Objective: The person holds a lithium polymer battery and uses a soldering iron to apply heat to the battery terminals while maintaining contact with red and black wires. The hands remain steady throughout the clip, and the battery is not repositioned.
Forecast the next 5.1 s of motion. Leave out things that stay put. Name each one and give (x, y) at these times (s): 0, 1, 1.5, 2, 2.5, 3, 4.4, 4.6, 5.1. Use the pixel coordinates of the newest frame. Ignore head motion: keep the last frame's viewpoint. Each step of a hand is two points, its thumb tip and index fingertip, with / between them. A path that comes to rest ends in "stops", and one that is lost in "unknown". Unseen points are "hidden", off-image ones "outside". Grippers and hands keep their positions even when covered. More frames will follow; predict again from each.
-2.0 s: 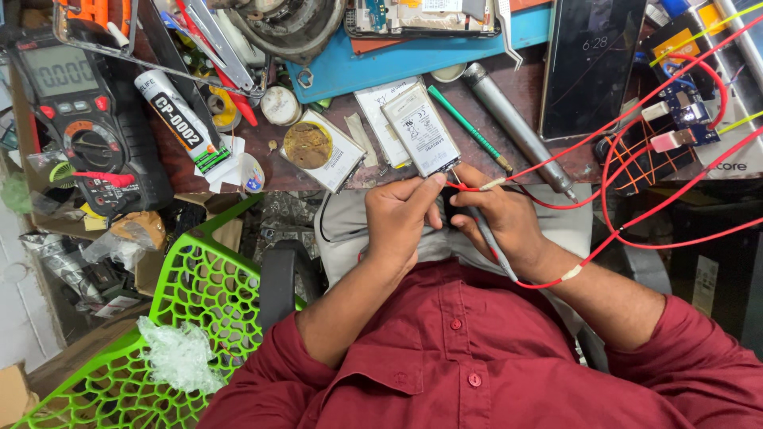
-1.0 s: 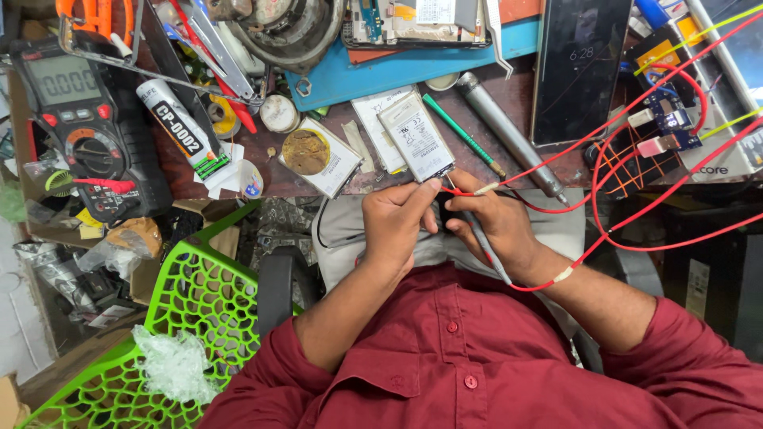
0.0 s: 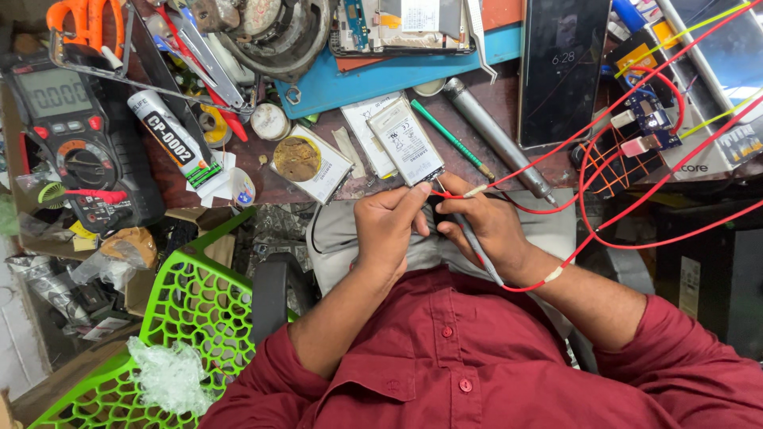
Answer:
gray test probe with red lead: (473, 243) (473, 244) (473, 245) (471, 246) (450, 248) (457, 245) (472, 249) stops
red wire with taped joint: (476, 191) (476, 191) (474, 192) (472, 192) (442, 197) (451, 193) (472, 194) stops
left hand: (424, 188)/(430, 207) (423, 188)/(429, 207) (422, 189)/(429, 206) (421, 190)/(427, 206) (395, 193)/(401, 209) (403, 190)/(409, 205) (418, 190)/(426, 202) stops
right hand: (438, 226)/(444, 206) (438, 227)/(444, 206) (438, 228)/(445, 207) (434, 230)/(441, 208) (414, 234)/(420, 213) (422, 229)/(428, 210) (434, 232)/(441, 210) stops

